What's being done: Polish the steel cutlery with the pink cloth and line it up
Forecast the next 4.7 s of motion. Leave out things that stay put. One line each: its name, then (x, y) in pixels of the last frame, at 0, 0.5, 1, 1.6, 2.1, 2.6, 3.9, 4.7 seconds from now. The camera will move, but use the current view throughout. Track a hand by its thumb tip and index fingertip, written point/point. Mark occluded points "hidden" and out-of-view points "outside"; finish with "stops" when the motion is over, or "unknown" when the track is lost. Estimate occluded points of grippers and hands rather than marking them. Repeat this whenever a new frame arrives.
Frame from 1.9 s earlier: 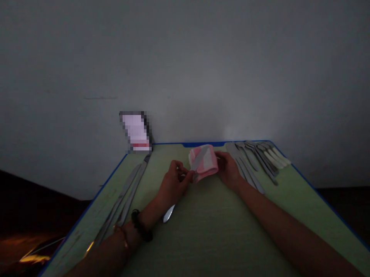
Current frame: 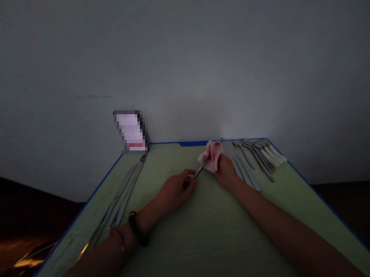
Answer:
pink and white cloth: (211, 155) (207, 158) (206, 159) (205, 161) (204, 161) hidden (201, 165) (209, 156)
left hand: (196, 183)/(198, 179) (195, 181)/(192, 190) (194, 180)/(194, 188) (194, 179)/(194, 186) (193, 179)/(195, 186) (193, 179)/(194, 186) (194, 179)/(193, 187) (192, 180)/(191, 190)

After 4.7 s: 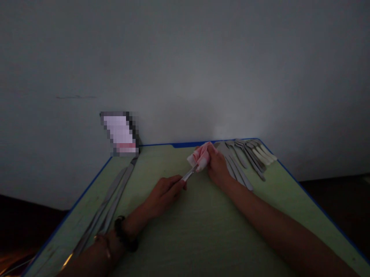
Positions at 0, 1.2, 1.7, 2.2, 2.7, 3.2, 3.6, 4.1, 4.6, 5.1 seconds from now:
steel table knife: (194, 170) (195, 166) (191, 164) (189, 165) (195, 170) (203, 170) (206, 176) (202, 171) (202, 168) (198, 157)
pink and white cloth: (201, 156) (194, 164) (190, 168) (190, 165) (205, 153) (207, 153) (209, 155) (206, 155) (207, 154) (200, 158)
left hand: (184, 181)/(184, 192) (189, 177)/(186, 176) (186, 175)/(184, 173) (188, 177)/(185, 171) (190, 183)/(189, 192) (192, 198)/(195, 198) (195, 208)/(193, 205) (189, 199)/(188, 198) (192, 193)/(190, 195) (185, 178)/(186, 189)
right hand: (210, 145)/(201, 150) (204, 152)/(194, 160) (194, 159)/(191, 163) (197, 154)/(190, 157) (213, 143)/(202, 154) (214, 143)/(206, 153) (216, 143)/(206, 151) (216, 143)/(203, 153) (216, 142)/(204, 151) (202, 150)/(198, 155)

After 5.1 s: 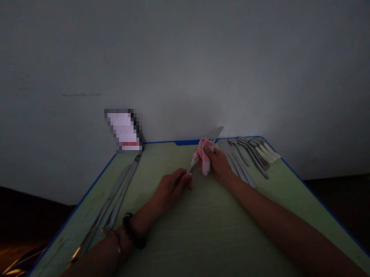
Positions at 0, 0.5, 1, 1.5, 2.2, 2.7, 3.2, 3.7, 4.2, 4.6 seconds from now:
steel table knife: (202, 154) (201, 149) (202, 147) (205, 144) (200, 148) (197, 155) (195, 157) (192, 164) (197, 163) (195, 163)
pink and white cloth: (203, 155) (192, 164) (192, 165) (192, 165) (192, 165) (194, 164) (192, 166) (192, 165) (204, 153) (196, 160)
left hand: (189, 175)/(190, 185) (186, 171)/(187, 179) (189, 171)/(187, 181) (189, 171)/(186, 185) (188, 171)/(186, 184) (191, 177)/(185, 192) (190, 175)/(186, 188) (189, 177)/(187, 191) (190, 176)/(185, 191) (190, 182)/(189, 187)
right hand: (206, 147)/(201, 152) (191, 161)/(190, 159) (189, 163)/(189, 159) (190, 163)/(187, 160) (190, 162)/(188, 161) (195, 157)/(191, 157) (192, 160)/(188, 159) (193, 158)/(189, 159) (206, 144)/(201, 147) (201, 150)/(199, 162)

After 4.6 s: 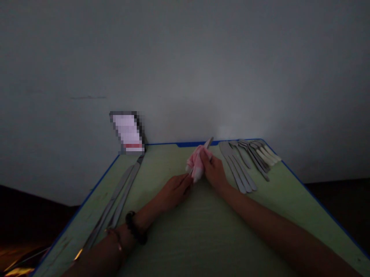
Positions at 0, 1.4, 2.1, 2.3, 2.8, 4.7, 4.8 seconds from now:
steel table knife: (196, 165) (201, 167) (201, 168) (197, 167) (199, 173) (202, 175) (202, 175)
pink and white cloth: (198, 162) (211, 150) (211, 152) (197, 164) (208, 158) (218, 151) (222, 148)
left hand: (191, 184)/(190, 189) (195, 182)/(191, 193) (195, 183)/(192, 190) (191, 181)/(189, 183) (195, 185)/(196, 182) (196, 186)/(192, 189) (196, 187)/(192, 190)
right hand: (202, 152)/(201, 164) (218, 142)/(207, 152) (218, 143)/(206, 152) (203, 153)/(196, 160) (215, 147)/(206, 154) (227, 138)/(220, 144) (229, 137)/(223, 143)

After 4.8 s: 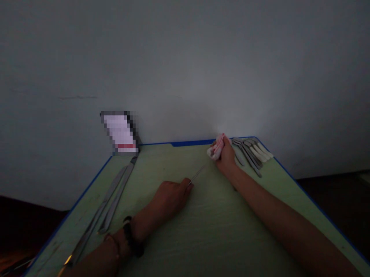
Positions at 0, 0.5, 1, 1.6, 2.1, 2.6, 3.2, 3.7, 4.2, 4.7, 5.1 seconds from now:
steel table knife: (197, 174) (197, 169) (198, 167) (194, 164) (193, 161) (193, 160) (200, 173) (195, 166) (196, 171) (193, 171) (193, 170)
pink and white cloth: (216, 147) (201, 161) (208, 150) (192, 164) (189, 168) (188, 168) (217, 147) (191, 166) (194, 162) (197, 157) (196, 157)
left hand: (191, 186)/(187, 189) (190, 184)/(187, 185) (192, 178)/(188, 194) (188, 175)/(184, 193) (186, 187)/(183, 186) (183, 187)/(182, 177) (191, 192)/(187, 196) (188, 189)/(183, 194) (188, 195)/(179, 204) (187, 193)/(178, 203) (188, 192)/(179, 202)
right hand: (223, 135)/(217, 142) (207, 149)/(197, 160) (216, 138)/(206, 149) (201, 151)/(188, 159) (195, 155)/(186, 156) (191, 158)/(186, 157) (224, 138)/(213, 144) (201, 153)/(188, 160) unknown

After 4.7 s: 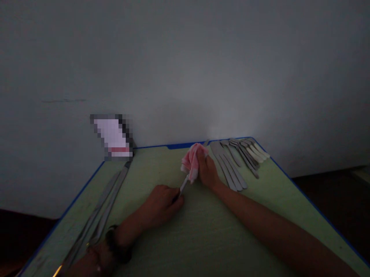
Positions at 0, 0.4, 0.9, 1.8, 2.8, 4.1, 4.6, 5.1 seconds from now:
steel table knife: (188, 175) (189, 173) (193, 177) (196, 173) (193, 171) (197, 157) (196, 156) (194, 153)
pink and white cloth: (193, 160) (191, 160) (198, 157) (208, 151) (201, 159) (191, 166) (188, 169) (186, 171)
left hand: (183, 197)/(174, 208) (184, 196)/(175, 207) (186, 200)/(177, 210) (189, 198)/(179, 207) (185, 197)/(184, 197) (179, 175)/(178, 185) (182, 178)/(180, 189) (181, 178)/(181, 188)

